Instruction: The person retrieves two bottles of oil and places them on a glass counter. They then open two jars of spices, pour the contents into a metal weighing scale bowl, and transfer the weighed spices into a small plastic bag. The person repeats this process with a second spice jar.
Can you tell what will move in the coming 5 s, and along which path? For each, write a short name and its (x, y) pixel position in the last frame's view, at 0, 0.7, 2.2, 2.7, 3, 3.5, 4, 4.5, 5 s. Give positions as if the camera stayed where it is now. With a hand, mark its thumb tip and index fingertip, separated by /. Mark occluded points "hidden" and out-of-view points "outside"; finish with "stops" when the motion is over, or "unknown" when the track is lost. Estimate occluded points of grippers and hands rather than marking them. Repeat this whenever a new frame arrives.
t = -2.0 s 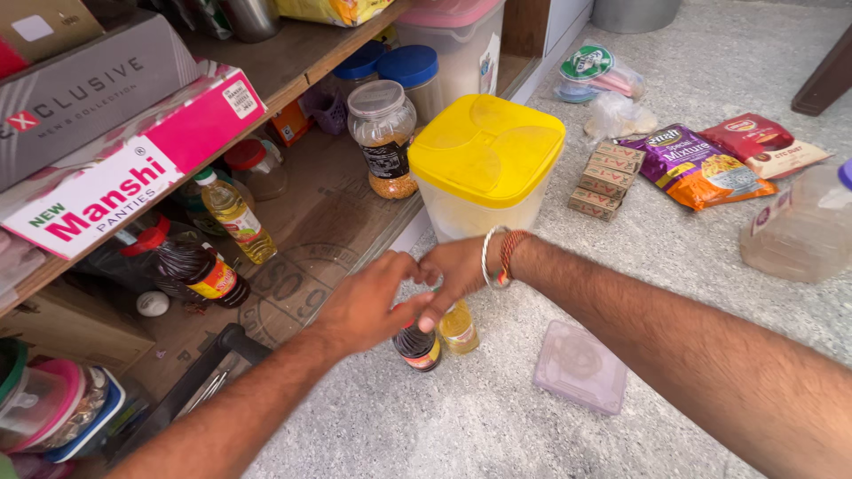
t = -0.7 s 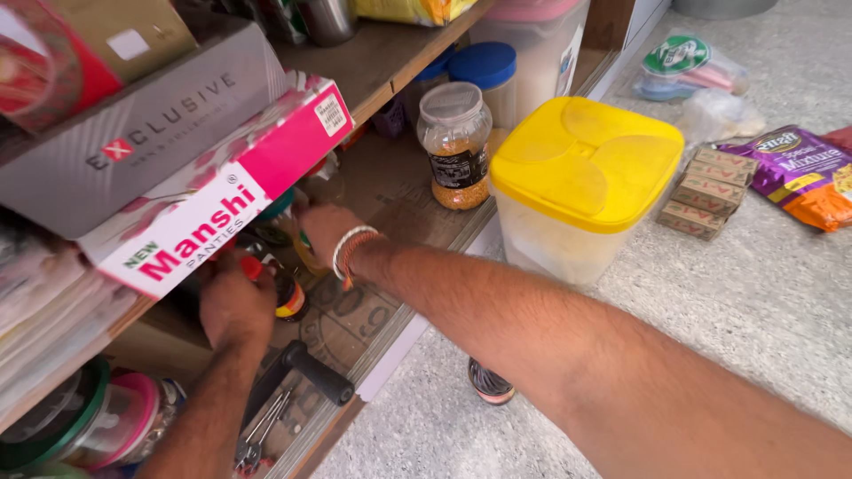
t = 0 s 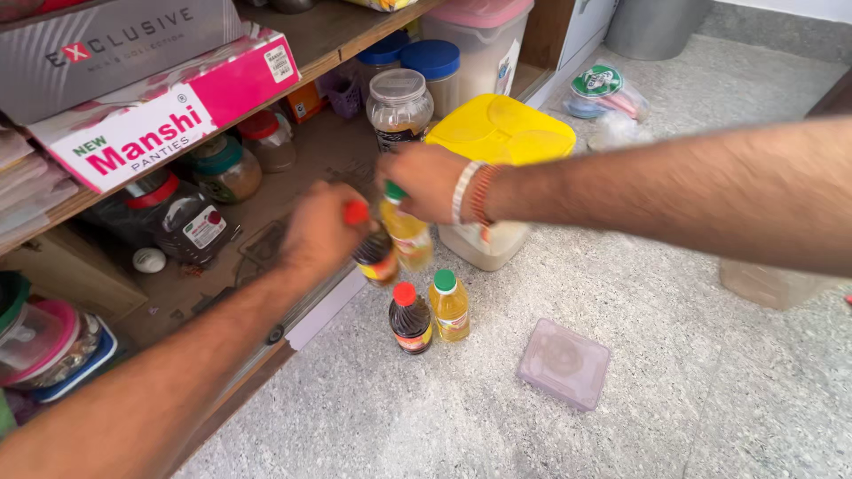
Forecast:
dark oil bottle with red cap: (411, 322) (411, 322) (411, 322) (417, 335) (419, 333) (427, 336) (430, 328) (445, 270) outside
dark oil bottle with red cap: (373, 249) (425, 277) (431, 271) (430, 274) (435, 276) (442, 280) (450, 284) (497, 207) hidden
yellow oil bottle with green cap: (450, 309) (450, 309) (450, 309) (450, 309) (453, 309) (457, 307) (475, 304) (541, 240) outside
yellow oil bottle with green cap: (406, 229) (460, 261) (472, 276) (461, 272) (462, 269) (472, 262) (494, 258) (610, 152) hidden
left hand: (369, 228)/(357, 211) (422, 268)/(416, 247) (423, 265)/(411, 243) (422, 265)/(411, 250) (424, 262)/(411, 256) (433, 267)/(421, 262) (451, 258)/(437, 255) (488, 166)/(469, 159) outside
right hand: (405, 212)/(392, 187) (459, 261)/(451, 238) (460, 269)/(442, 254) (433, 313)/(440, 266) (434, 304)/(438, 276) (441, 293)/(446, 271) (461, 291)/(462, 269) (515, 194)/(511, 178) outside

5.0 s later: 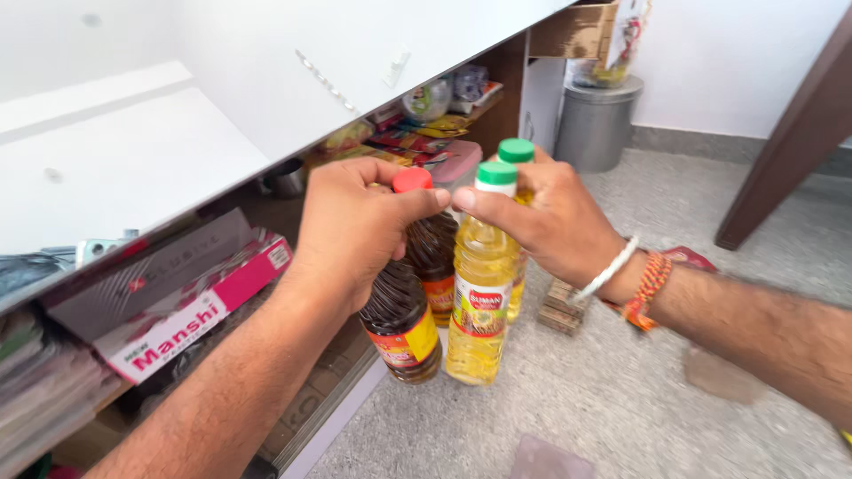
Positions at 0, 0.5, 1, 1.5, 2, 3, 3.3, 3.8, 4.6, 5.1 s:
dark oil bottle with red cap: (398, 317) (416, 18) hidden hidden hidden hidden hidden hidden hidden hidden
dark oil bottle with red cap: (433, 259) (448, 96) outside hidden hidden hidden hidden hidden hidden hidden
yellow oil bottle with green cap: (482, 286) outside hidden hidden hidden hidden hidden hidden hidden hidden
yellow oil bottle with green cap: (518, 233) outside hidden hidden hidden hidden hidden hidden hidden hidden
left hand: (443, 198)/(424, 193) outside unknown
right hand: (466, 202)/(472, 207) outside unknown

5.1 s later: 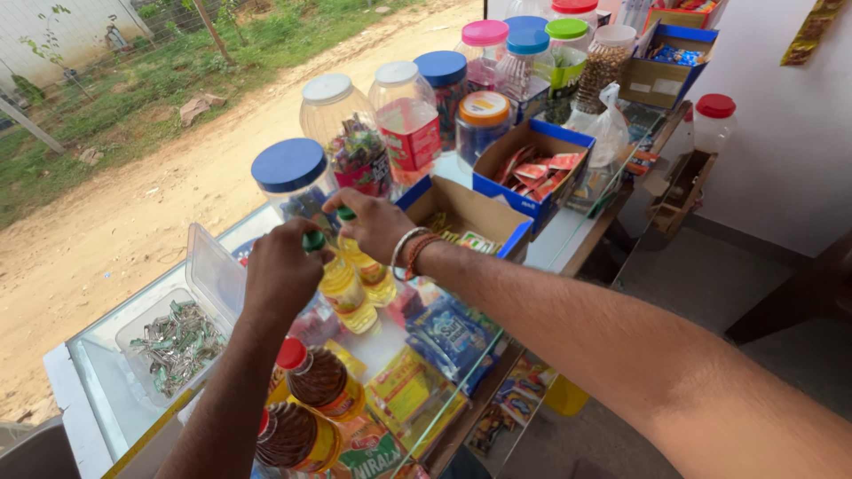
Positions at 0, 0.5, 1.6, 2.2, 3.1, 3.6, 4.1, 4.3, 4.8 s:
dark oil bottle with red cap: (300, 436) (300, 436) (300, 436) (297, 434) (361, 320) (365, 322) (350, 324) stops
dark oil bottle with red cap: (322, 379) (322, 379) (323, 399) (328, 380) (398, 280) (397, 286) (387, 287) stops
yellow oil bottle with green cap: (342, 287) (337, 283) (312, 270) stops
yellow oil bottle with green cap: (369, 266) (366, 258) (356, 251) stops
left hand: (329, 254)/(317, 232) (322, 249)/(308, 227) (272, 392)/(252, 362) (289, 412)/(267, 402) (362, 289)/(344, 279) (365, 293)/(346, 282) (328, 300)/(300, 282) (356, 346)/(336, 326) (491, 434)/(479, 396)
right hand: (342, 230)/(332, 206) (344, 225)/(345, 198) (288, 381)/(284, 322) (309, 362)/(309, 325) (385, 254)/(385, 228) (383, 261)/(377, 231) (389, 266)/(391, 211) (398, 294)/(392, 253) (498, 432)/(485, 395)

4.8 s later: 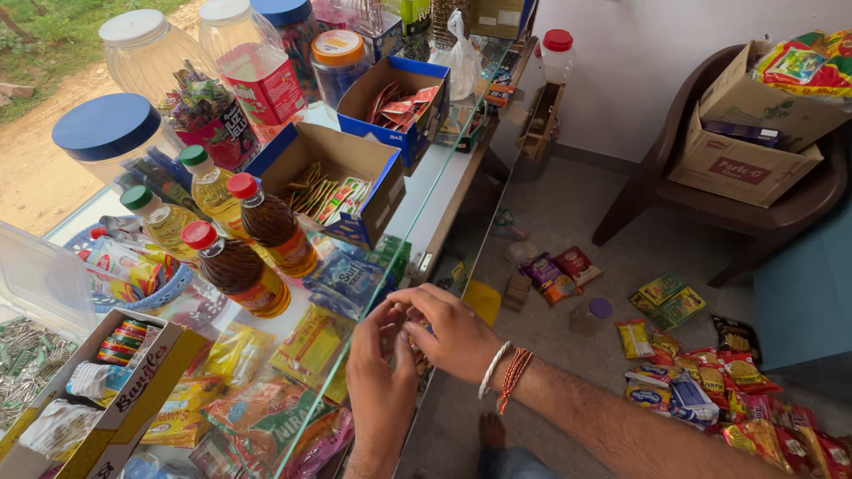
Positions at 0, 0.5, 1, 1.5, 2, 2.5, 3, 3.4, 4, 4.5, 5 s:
square labelled jar of dark spice: hidden hidden hidden hidden (425, 380) (425, 380) (425, 380) (425, 380) (386, 349) (444, 372) (460, 371)
small round jar of dark spice: hidden hidden hidden hidden hidden hidden hidden hidden hidden (355, 323) (439, 341)
red screw lid: hidden hidden hidden hidden (418, 376) (418, 376) (418, 376) (418, 376) (375, 345) (442, 370) (458, 366)
red screw lid: hidden hidden hidden hidden hidden hidden hidden hidden hidden (359, 319) (436, 332)
left hand: (404, 332)/(389, 304) (498, 328)/(482, 305) (520, 311)/(510, 296) (479, 327)/(473, 315) (449, 334)/(446, 324) (448, 337)/(441, 326) (429, 331)/(425, 320) (358, 322)/(329, 333) (318, 318)/(288, 332) (374, 326)/(346, 327) (449, 344)/(428, 331)
right hand: (410, 327)/(393, 300) (500, 331)/(483, 308) (520, 310)/(510, 297) (481, 325)/(474, 313) (453, 331)/(446, 323) (451, 335)/(443, 325) (438, 333)/(431, 314) (400, 329)/(396, 310) (408, 329)/(403, 311) (409, 329)/(405, 310) (431, 342)/(430, 308)

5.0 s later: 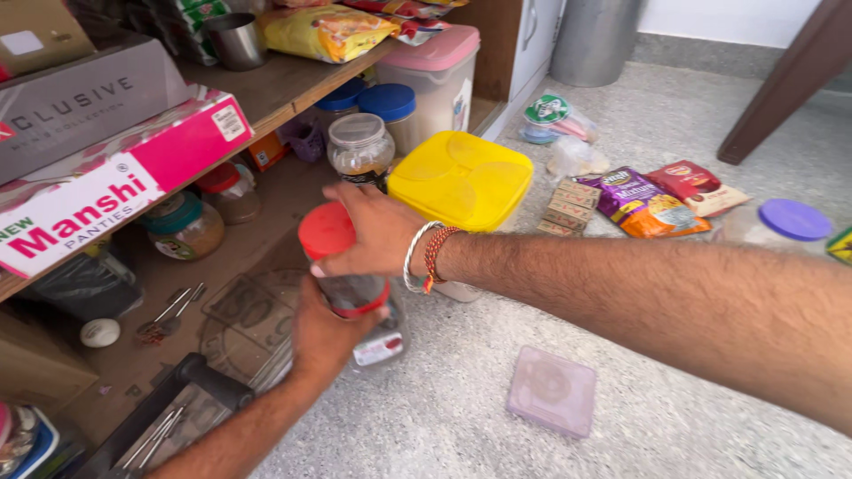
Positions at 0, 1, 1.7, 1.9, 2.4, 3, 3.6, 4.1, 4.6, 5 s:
square labelled jar of dark spice: (377, 335) outside outside outside outside outside outside outside outside outside
small round jar of dark spice: (349, 281) (453, 392) hidden hidden hidden hidden hidden hidden hidden hidden
red screw lid: (362, 306) (408, 429) (372, 443) (370, 446) (366, 455) (372, 455) (381, 447) (384, 440) (392, 438) (390, 445)
red screw lid: (328, 232) (445, 380) (446, 367) stops
left hand: (385, 311)/(333, 273) (425, 447)/(375, 357) (418, 444)/(366, 375) (418, 442)/(365, 376) (419, 443)/(363, 376) (421, 438)/(365, 382) (427, 446)/(371, 373) (423, 438)/(372, 377) (432, 449)/(376, 369) (434, 448)/(378, 375)
right hand: (318, 274)/(331, 186) (459, 397)/(425, 335) (386, 440)/(368, 373) (393, 437)/(366, 373) (395, 441)/(361, 377) (403, 438)/(357, 379) (403, 434)/(382, 367) (415, 423)/(381, 362) (412, 424)/(394, 372) (411, 424)/(383, 374)

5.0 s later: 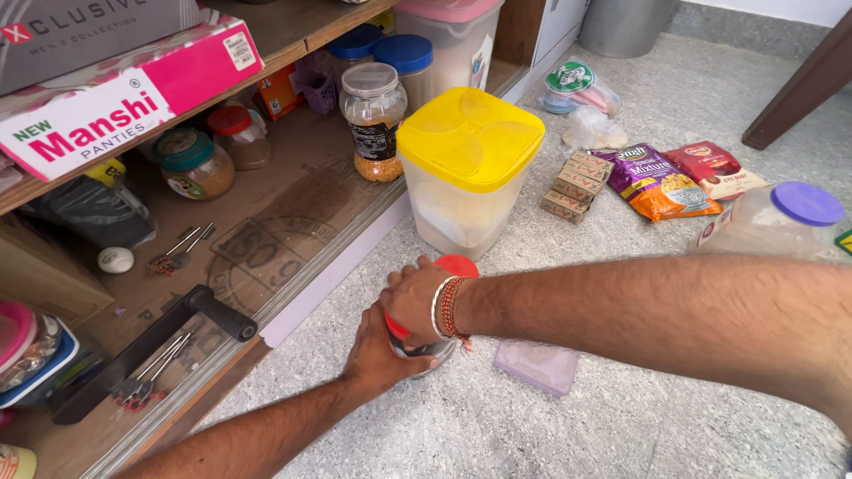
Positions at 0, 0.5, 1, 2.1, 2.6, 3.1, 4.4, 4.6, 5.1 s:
square labelled jar of dark spice: (425, 351) (424, 345) (422, 330) (406, 322) stops
small round jar of dark spice: hidden hidden hidden (465, 315) (485, 330) (489, 332) (484, 344) (485, 342) (477, 334)
red screw lid: (399, 325) (410, 325) (482, 287) hidden hidden hidden hidden hidden hidden
red screw lid: (457, 267) (457, 267) (457, 267) (465, 281) (484, 300) (489, 303) (488, 312) (489, 316) (492, 295)
left hand: (435, 366)/(390, 303) (437, 363)/(393, 297) (443, 347)/(396, 284) (495, 423)/(433, 362) (523, 327)/(469, 282) (529, 329)/(478, 283) (519, 342)/(469, 293) (522, 339)/(469, 295) (512, 351)/(459, 305)
right hand: (416, 343)/(394, 299) (423, 334)/(370, 311) (479, 311)/(470, 277) (472, 312)/(466, 264) (506, 336)/(464, 288) (499, 333)/(479, 286) (506, 326)/(461, 319) (516, 332)/(441, 311) (509, 324)/(458, 278)

